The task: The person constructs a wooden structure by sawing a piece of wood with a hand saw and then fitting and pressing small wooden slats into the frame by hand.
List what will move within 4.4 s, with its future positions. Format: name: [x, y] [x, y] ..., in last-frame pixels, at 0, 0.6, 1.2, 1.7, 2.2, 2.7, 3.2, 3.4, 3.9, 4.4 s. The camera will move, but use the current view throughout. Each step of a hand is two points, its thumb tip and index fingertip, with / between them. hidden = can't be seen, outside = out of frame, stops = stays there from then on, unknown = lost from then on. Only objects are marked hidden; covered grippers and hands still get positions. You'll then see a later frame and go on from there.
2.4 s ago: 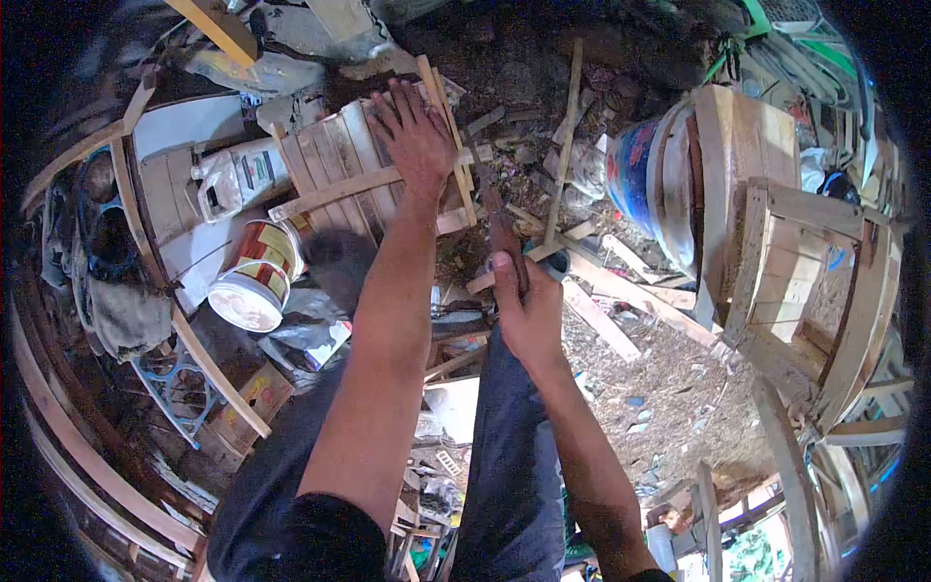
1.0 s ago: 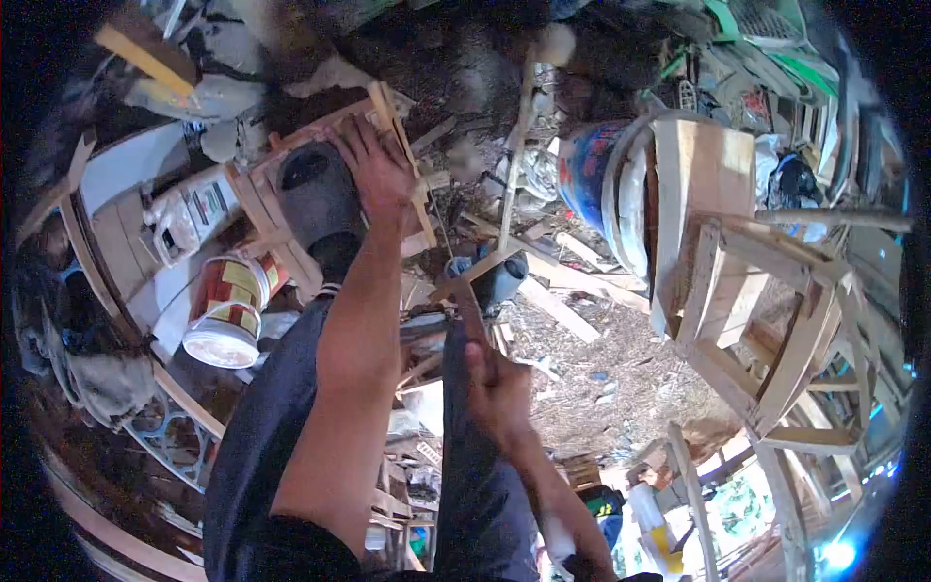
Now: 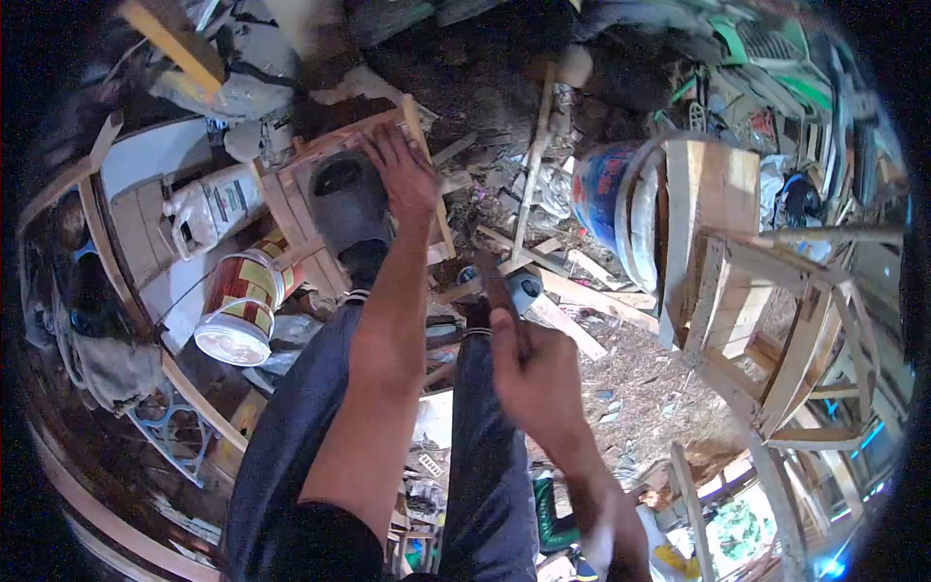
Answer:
hand saw: [495, 288] [439, 228] [452, 189] [469, 220] [460, 238] [459, 203] [489, 267] [477, 266] [438, 169] [451, 209]
right hand: [501, 316]/[502, 356] [447, 266]/[466, 316] [463, 220]/[474, 251] [473, 250]/[476, 268] [479, 280]/[490, 333] [470, 227]/[473, 248] [510, 317]/[516, 364] [504, 320]/[513, 374] [438, 178]/[454, 207] [449, 229]/[460, 242]

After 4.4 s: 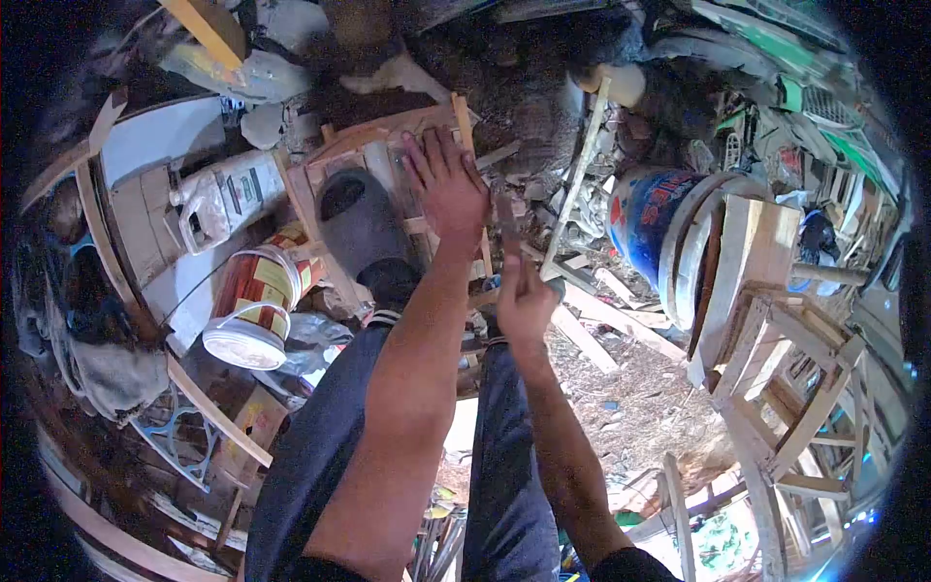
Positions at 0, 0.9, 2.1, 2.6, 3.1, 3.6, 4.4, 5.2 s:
hand saw: [509, 236] [559, 263] [511, 237] [527, 186] [519, 249] [582, 312] [539, 274] [520, 221]
right hand: [508, 259]/[513, 271] [591, 318]/[575, 352] [507, 269]/[505, 284] [507, 143]/[510, 185] [510, 287]/[520, 269] [604, 387]/[589, 404] [559, 327]/[549, 351] [536, 257]/[534, 280]

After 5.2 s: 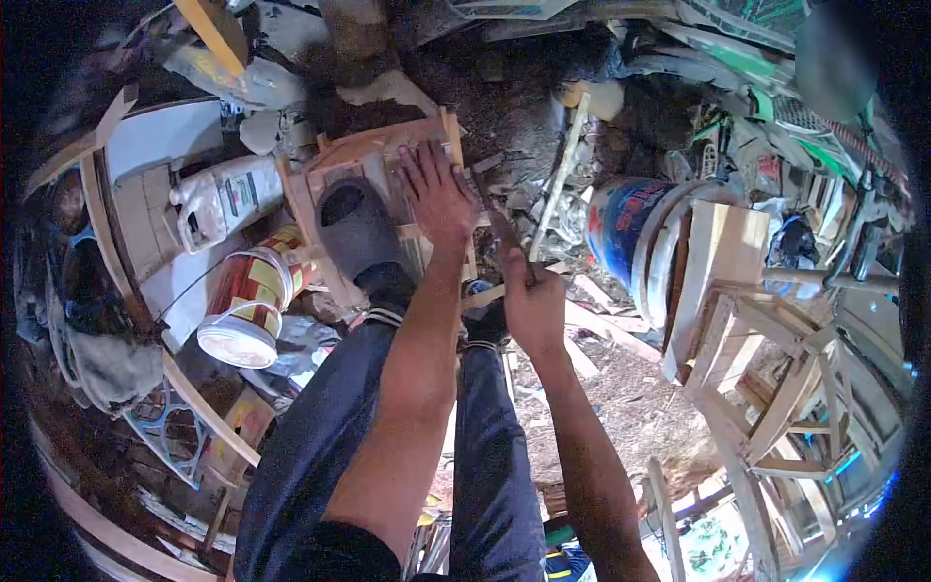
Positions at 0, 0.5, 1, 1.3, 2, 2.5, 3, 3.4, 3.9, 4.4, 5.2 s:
hand saw: [499, 226] [492, 246] [493, 191] [497, 225] [499, 229] [499, 238] [507, 201] [586, 251] [531, 309] [516, 280] [468, 260]
right hand: [513, 257]/[512, 279] [486, 284]/[489, 275] [483, 163]/[486, 192] [500, 259]/[499, 258] [506, 252]/[506, 249] [504, 261]/[501, 265] [520, 199]/[523, 222] [598, 305]/[584, 309] [550, 370]/[536, 392] [527, 328]/[517, 364] [462, 295]/[479, 273]

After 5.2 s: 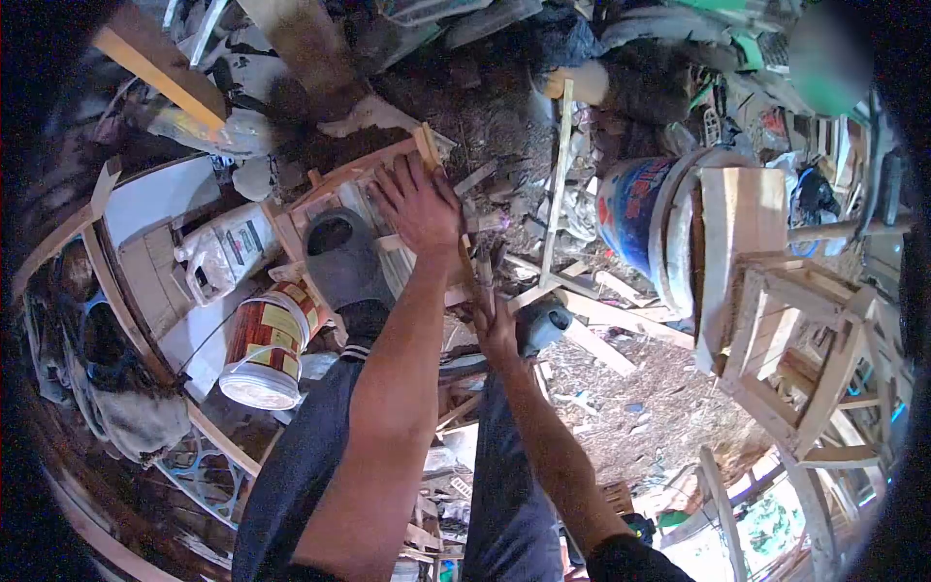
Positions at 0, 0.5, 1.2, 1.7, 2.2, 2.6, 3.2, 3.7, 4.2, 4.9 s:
hand saw: [476, 276] [524, 290] [505, 296] [503, 312] [480, 221] [492, 266] [500, 204] [496, 263] [537, 316] [504, 282]
right hand: [474, 313]/[489, 288] [545, 348]/[544, 343] [529, 358]/[529, 379] [514, 378]/[514, 396] [486, 264]/[491, 273] [496, 305]/[490, 309] [489, 183]/[495, 200] [501, 311]/[501, 302] [574, 373]/[564, 401] [520, 327]/[512, 339]

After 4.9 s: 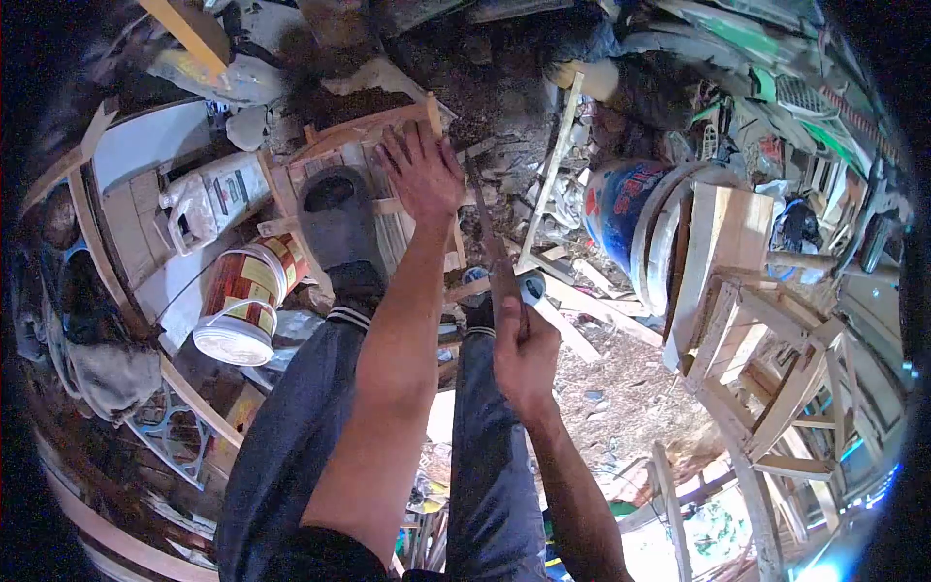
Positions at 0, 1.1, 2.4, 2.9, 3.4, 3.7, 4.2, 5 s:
hand saw: [498, 259] [483, 243] [511, 216] [538, 294] [503, 273] [503, 237] [479, 177] [509, 275]
left hand: [444, 143]/[418, 122] [442, 145]/[420, 122] [437, 140]/[421, 124] [438, 131]/[423, 123] [437, 130]/[420, 118] [438, 133]/[420, 118] [432, 130]/[418, 117] [431, 129]/[415, 116]
right hand: [509, 304]/[499, 314] [477, 288]/[482, 283] [508, 230]/[517, 236] [555, 347]/[549, 352] [506, 310]/[506, 326] [502, 264]/[501, 272] [495, 204]/[488, 217] [532, 339]/[530, 360]

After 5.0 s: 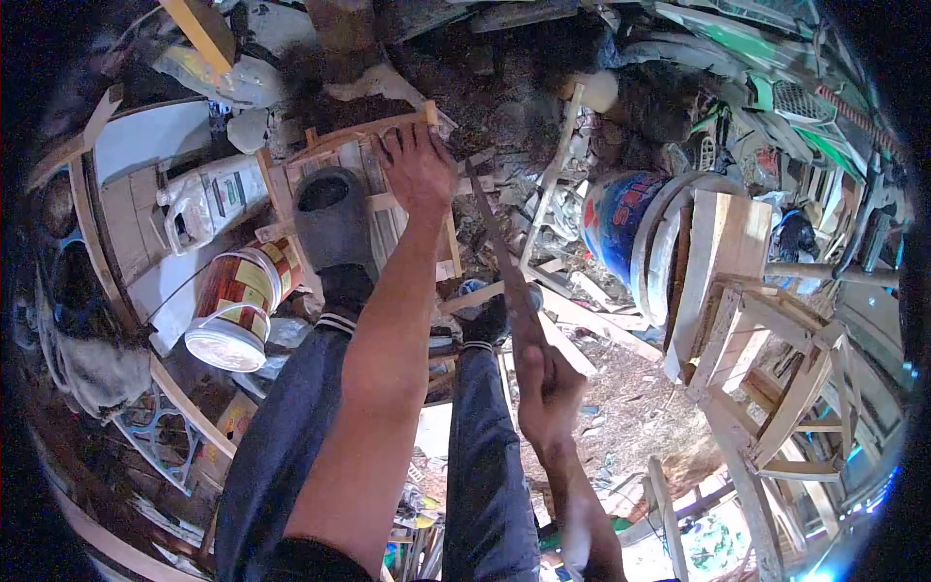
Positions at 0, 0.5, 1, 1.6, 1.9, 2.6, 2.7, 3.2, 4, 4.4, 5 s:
hand saw: [511, 279] [484, 220] [497, 259] [510, 229] [524, 175] [503, 207] [497, 201] [516, 228] [482, 258] [483, 269] [482, 267]
pale flat wooden slat: [381, 202] [381, 202] [381, 202] [381, 202] [381, 202] [377, 229] [379, 225] [430, 153] [418, 188] [419, 178] [415, 181]
left hand: [433, 134]/[418, 120] [431, 134]/[414, 118] [435, 133]/[421, 125] [432, 135]/[417, 119] [441, 154]/[426, 136] [442, 226]/[413, 223] [445, 233]/[419, 222] [457, 257]/[455, 243] [406, 148]/[388, 120] [405, 139]/[400, 126] [399, 143]/[394, 131]
right hand: [534, 344]/[531, 368] [489, 254]/[488, 267] [505, 300]/[502, 314] [516, 267]/[511, 274] [490, 199]/[506, 200] [472, 233]/[487, 223] [464, 232]/[478, 220] [480, 268]/[494, 258] [444, 292]/[459, 289] [440, 294]/[452, 296] [435, 289]/[451, 290]

